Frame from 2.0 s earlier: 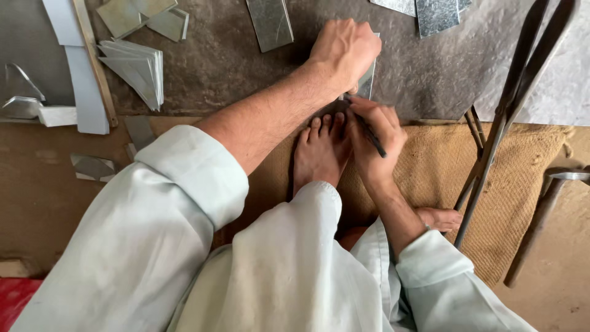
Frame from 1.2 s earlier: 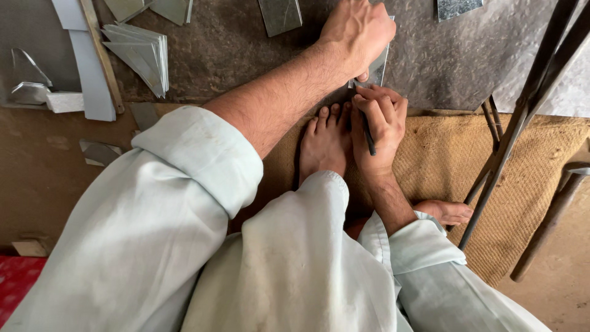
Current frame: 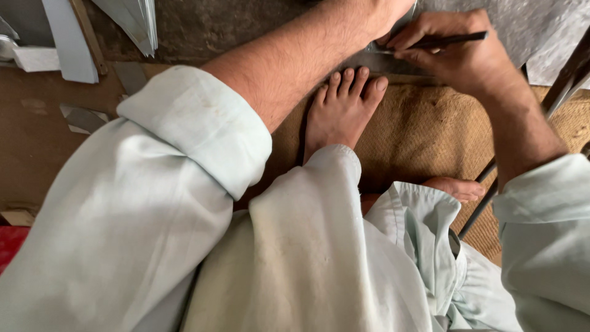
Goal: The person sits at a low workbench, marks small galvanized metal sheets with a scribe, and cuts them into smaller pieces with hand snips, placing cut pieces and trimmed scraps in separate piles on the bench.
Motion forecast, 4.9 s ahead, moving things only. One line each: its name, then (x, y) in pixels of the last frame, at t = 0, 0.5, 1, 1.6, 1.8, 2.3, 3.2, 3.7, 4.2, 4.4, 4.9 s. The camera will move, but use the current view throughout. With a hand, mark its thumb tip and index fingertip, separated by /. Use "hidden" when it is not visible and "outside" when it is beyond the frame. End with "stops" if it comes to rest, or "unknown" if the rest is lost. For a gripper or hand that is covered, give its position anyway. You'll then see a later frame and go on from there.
thin dark metal scribe: (441, 41) (426, 76) (415, 104) (425, 109) stops
grey leaf-shaped metal template: hidden hidden (396, 8) (346, 96) stops
rectangular galvanized sheet: (395, 30) (392, 36) (397, 4) (392, 45) (375, 24) (367, 9) (363, 6) (357, 9) (359, 14) (361, 22) (382, 55)
rectangular galvanized sheet: hidden hidden hidden hidden hidden hidden outside outside outside (411, 9) hidden
left hand: (362, 100)/(375, 79) (361, 105)/(376, 70) (391, 13)/outside (374, 63)/(361, 24) (364, 19)/outside (358, 3)/outside outside (357, 0)/outside (355, 4)/outside (350, 13)/outside (396, 73)/(412, 2)

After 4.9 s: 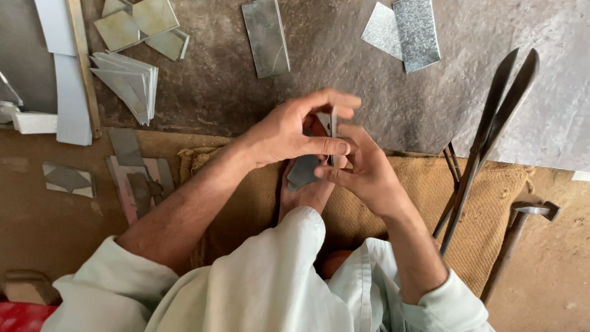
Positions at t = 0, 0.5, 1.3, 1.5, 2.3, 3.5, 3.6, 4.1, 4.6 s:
grey leaf-shaped metal template: (303, 172) (303, 172) (303, 172) (305, 164) (328, 107) (342, 115) (342, 116) (340, 113) (338, 102)
rectangular galvanized sheet: (333, 136) (335, 128) (248, 42) stops
rectangular galvanized sheet: (417, 33) (417, 33) (404, 38) (406, 38) (394, 67) (346, 115) (346, 116) (343, 112) (340, 103)
left hand: (343, 150)/(352, 99) (339, 141)/(342, 96) (304, 162)/(285, 117) (307, 178)/(298, 142) (319, 111)/(311, 98) (331, 114)/(325, 106) (331, 116)/(325, 108) (331, 110)/(327, 104) (329, 99)/(325, 94)
right hand: (320, 173)/(328, 126) (323, 164)/(332, 116) (394, 73)/(432, 43) (403, 62)/(424, 50) (398, 90)/(412, 73) (354, 135)/(363, 115) (354, 137)/(363, 116) (364, 155)/(378, 140) (370, 176)/(381, 172)

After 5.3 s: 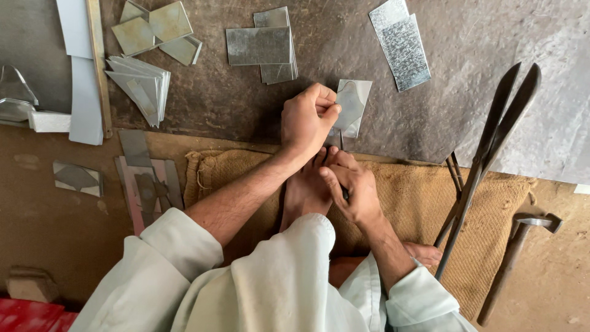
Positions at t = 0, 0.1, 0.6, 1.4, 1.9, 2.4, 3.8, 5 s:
thin dark metal scribe: (343, 164) (343, 162) (359, 168) (361, 53) (355, 67) (374, 49) (358, 169) (347, 169)
left hand: (338, 106)/(333, 98) (337, 107)/(331, 99) (328, 120)/(343, 102) (329, 130)/(335, 112) (328, 126)/(340, 106) (332, 121)/(340, 104) (334, 93)/(332, 98) (332, 109)/(332, 98)
right hand: (323, 170)/(326, 176) (322, 170)/(325, 176) (347, 142)/(342, 162) (345, 74)/(349, 69) (342, 87)/(343, 84) (357, 76)/(355, 71) (343, 151)/(350, 146) (337, 155)/(339, 149)

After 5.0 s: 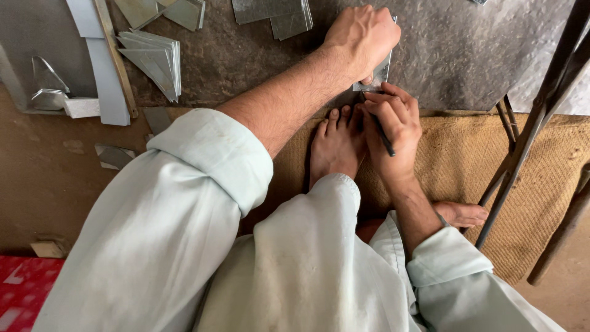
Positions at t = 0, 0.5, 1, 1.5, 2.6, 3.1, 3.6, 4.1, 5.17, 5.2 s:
thin dark metal scribe: (379, 127) (404, 98) (442, 42) (376, 125) (409, 107) (464, 52) (430, 81) (392, 163) stops
grey leaf-shaped metal template: (379, 65) hidden hidden hidden hidden (384, 58) (378, 49) (400, 17) (214, 101) (203, 106)
rectangular galvanized sheet: (379, 63) (382, 65) (381, 68) (383, 69) (385, 71) (384, 56) (377, 53) (424, 23) (436, 62) (435, 72)
rectangular galvanized sheet: outside outside outside outside outside outside outside outside (447, 38) (445, 50)
left hand: (358, 58)/(357, 45) (362, 56)/(363, 36) (359, 73)/(364, 44) (361, 72)/(364, 48) (369, 60)/(374, 39) (373, 64)/(381, 45) (366, 69)/(377, 41) (396, 2)/outside (197, 87)/(199, 72) (188, 91)/(189, 76)
right hand: (366, 112)/(368, 106) (380, 99)/(384, 92) (408, 58)/(411, 56) (365, 110)/(371, 106) (387, 96)/(389, 90) (426, 45)/(434, 41) (403, 71)/(408, 67) (443, 128)/(442, 127) (426, 89)/(444, 67) (428, 99)/(444, 76)

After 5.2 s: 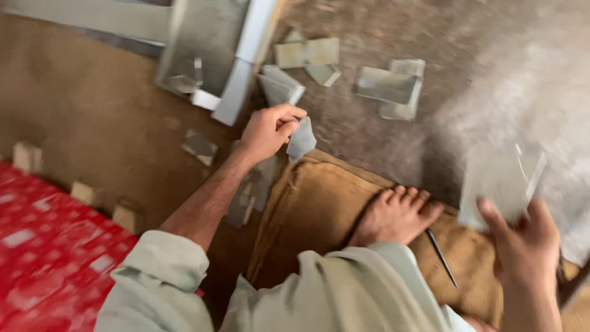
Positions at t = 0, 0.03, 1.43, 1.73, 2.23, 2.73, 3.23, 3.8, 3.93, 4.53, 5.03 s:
thin dark metal scribe: (442, 257) (442, 257) (442, 257) (442, 257) (442, 257) (442, 257) outside outside outside stops
rectangular galvanized sheet: (498, 189) (495, 197) (465, 235) (474, 235) (475, 241) (453, 214) (440, 192) (475, 234) (481, 247) (536, 230) (583, 208)
long iron hand snips: (588, 269) (588, 269) (588, 269) (588, 269) (588, 269) (588, 269) (588, 269) (588, 269) (588, 269) (588, 269) (576, 263)
left hand: (294, 123)/(302, 114) (285, 123)/(292, 114) (458, 246)/(495, 215) (469, 244)/(503, 212) (471, 257)/(508, 214) (438, 202)/(468, 185) (428, 208)/(449, 172) (450, 241)/(486, 214) (456, 249)/(497, 228) (513, 236)/(543, 207) (562, 225)/(584, 189)
right hand: (484, 207)/(503, 196) (482, 216)/(501, 204) (429, 261)/(455, 218) (441, 263)/(465, 220) (449, 260)/(486, 229) (453, 256)/(490, 241) outside outside (503, 312)/(536, 308) (508, 302)/(561, 304) outside/(512, 325)

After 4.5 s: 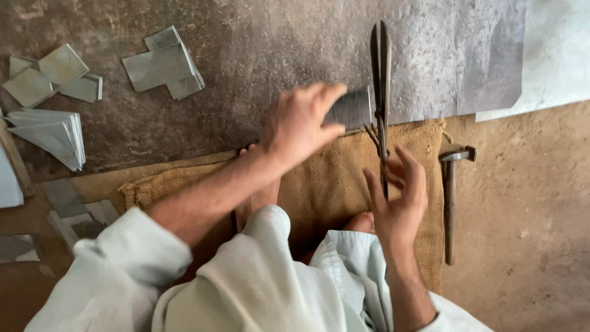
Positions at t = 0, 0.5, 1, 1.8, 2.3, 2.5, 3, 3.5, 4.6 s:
rectangular galvanized sheet: (348, 108) (369, 72) (369, 76) (369, 77) (368, 90) (367, 76) (370, 102) (369, 96) (362, 103)
left hand: (339, 124)/(339, 86) (367, 93)/(361, 56) (366, 96)/(361, 57) (368, 99)/(362, 57) (366, 113)/(368, 97) (356, 106)/(362, 93) (375, 134)/(372, 110) (373, 136)/(369, 109) (354, 139)/(361, 115)
right hand: (363, 176)/(389, 152) (377, 203)/(381, 190) (375, 194)/(374, 189) (377, 192)/(374, 201) (378, 188)/(375, 194) (380, 191)/(373, 193) (372, 194)/(374, 198) (370, 191)/(373, 196) (380, 204)/(370, 200)

